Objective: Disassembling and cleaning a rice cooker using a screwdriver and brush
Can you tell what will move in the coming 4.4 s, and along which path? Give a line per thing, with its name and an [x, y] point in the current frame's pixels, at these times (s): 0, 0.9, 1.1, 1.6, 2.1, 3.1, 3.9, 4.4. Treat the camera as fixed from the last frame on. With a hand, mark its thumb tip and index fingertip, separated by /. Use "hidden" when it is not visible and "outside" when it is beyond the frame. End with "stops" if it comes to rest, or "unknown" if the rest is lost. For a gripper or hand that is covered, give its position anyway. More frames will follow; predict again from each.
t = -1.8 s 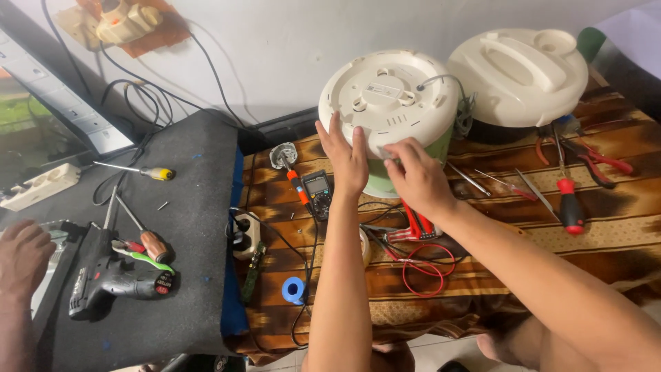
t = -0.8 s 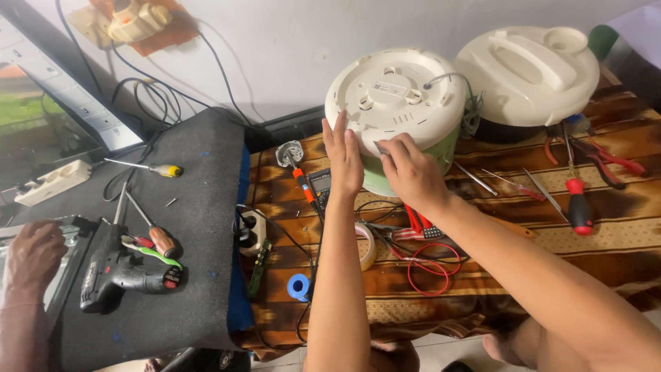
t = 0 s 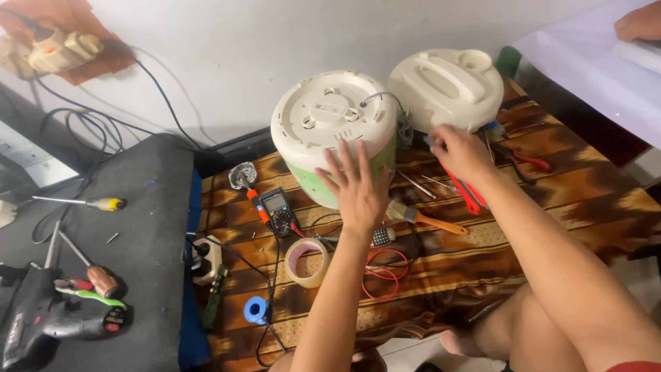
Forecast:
red utility knife: [458, 181] [456, 207] [456, 207] [456, 207] [456, 207] hidden hidden hidden
orange-handled paintbrush: [426, 219] [446, 185] [432, 154] [421, 158] [411, 137] [414, 18] [416, 60] [403, 53]
left hand: [387, 169]/[365, 141] [330, 173]/[297, 158] [329, 174]/[298, 159] [309, 163]/[285, 163] [339, 147]/[294, 146] [382, 142]/[375, 126] [378, 143]/[374, 128] [315, 104]/[298, 109]
right hand: [434, 151]/[432, 136] [439, 183]/[434, 178] [413, 162]/[407, 156] [427, 144]/[432, 138] [420, 152]/[417, 138] [365, 71]/[372, 67] [353, 95]/[360, 108] [353, 92]/[354, 87]

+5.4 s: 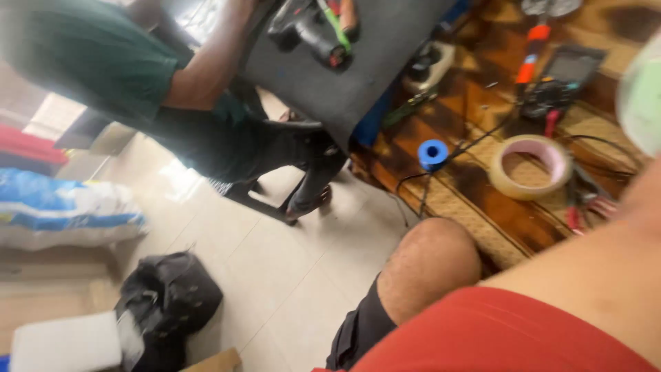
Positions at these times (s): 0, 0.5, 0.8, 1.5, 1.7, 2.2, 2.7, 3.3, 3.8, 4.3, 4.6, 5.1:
orange-handled paintbrush: hidden hidden outside outside outside outside [614, 15] [614, 8] [613, 5] [612, 3] [635, 18] [627, 13]

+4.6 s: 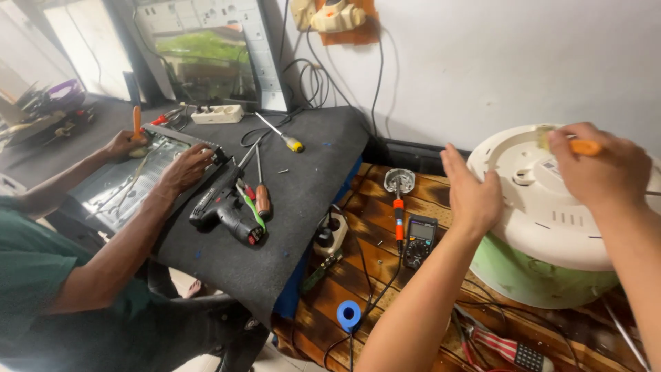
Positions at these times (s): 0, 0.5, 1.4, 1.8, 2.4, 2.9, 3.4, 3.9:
orange-handled paintbrush: [570, 144] [563, 142] [555, 144] [555, 147] [580, 130] [572, 132] [573, 143] [568, 143]
left hand: [491, 177]/[446, 148] [493, 173]/[460, 147] [495, 166]/[471, 155] [492, 166]/[474, 155] [501, 153]/[476, 150] [501, 151]/[479, 157] stops
right hand: [560, 132]/[573, 138] [547, 135]/[554, 136] [542, 137]/[541, 137] [543, 145]/[553, 150] [562, 126]/[588, 116] [556, 140]/[573, 125] [558, 130]/[559, 142] [547, 137]/[545, 135]

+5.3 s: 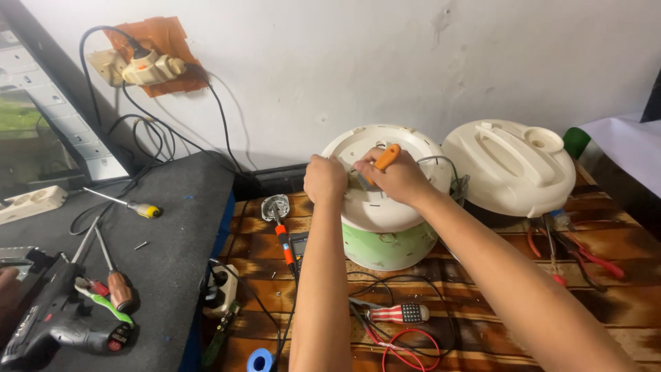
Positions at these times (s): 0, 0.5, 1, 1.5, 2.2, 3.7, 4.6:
orange-handled paintbrush: [379, 165] [382, 170] [395, 140] [387, 157] [404, 135] [381, 154] [413, 160]
left hand: [332, 158]/[322, 166] [333, 158]/[325, 166] [335, 156]/[326, 164] [334, 157]/[325, 164] [334, 156]/[326, 162] [341, 166]/[330, 142] [357, 154]/[352, 160]
right hand: [360, 168]/[363, 171] [358, 164]/[372, 176] [384, 142]/[391, 139] [387, 145]/[382, 154] [398, 137]/[395, 128] [380, 150]/[377, 147] [430, 134]/[416, 153]

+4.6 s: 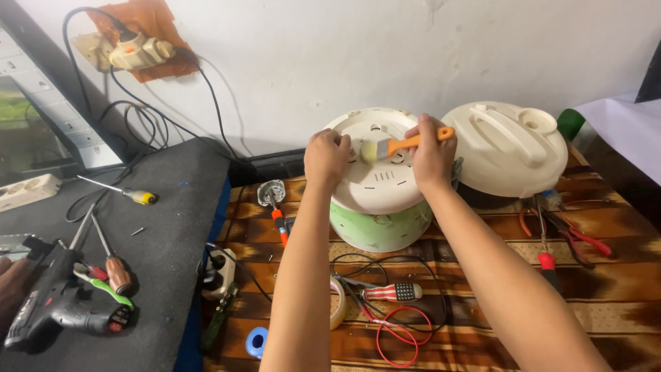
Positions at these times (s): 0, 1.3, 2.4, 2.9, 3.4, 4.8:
orange-handled paintbrush: [403, 144] [380, 145] [376, 141] [400, 116] [467, 281] [453, 282]
left hand: [348, 139]/[343, 145] [318, 142]/[320, 139] [317, 141]/[318, 139] [322, 146]/[317, 137] [323, 144]/[319, 136] [319, 309]/[311, 285]
right hand: [420, 117]/[406, 137] [389, 125]/[383, 142] [380, 128]/[376, 134] [407, 127]/[402, 118] [472, 318]/[469, 280] [509, 275]/[509, 259]

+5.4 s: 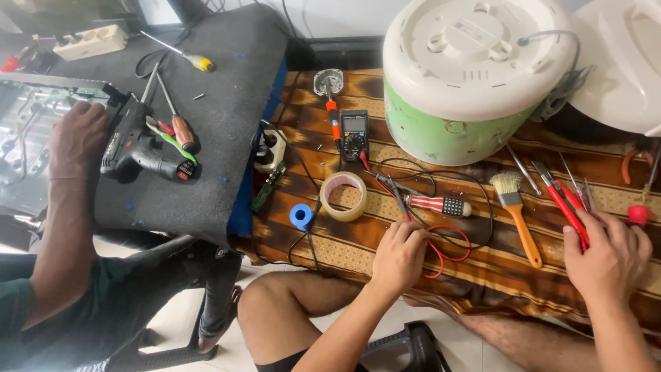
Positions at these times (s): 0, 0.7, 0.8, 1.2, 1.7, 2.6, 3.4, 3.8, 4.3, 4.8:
green and white rice cooker: [473, 72] [473, 72] [473, 72] [473, 72] [473, 72] [473, 72] [455, 87] [450, 92] stops
small thin red screwdriver: [576, 186] [576, 186] [576, 186] [576, 186] [576, 186] [576, 186] [593, 170] [612, 112] [526, 69] [544, 51]
left hand: [425, 241]/[428, 235] [407, 238]/[407, 221] [405, 241]/[408, 221] [406, 243]/[413, 230] [422, 231]/[420, 218] [457, 164]/[452, 143] [403, 73]/[375, 59] [394, 90]/[362, 77] stops
right hand: [574, 229]/[583, 211] [570, 225]/[571, 220] unknown

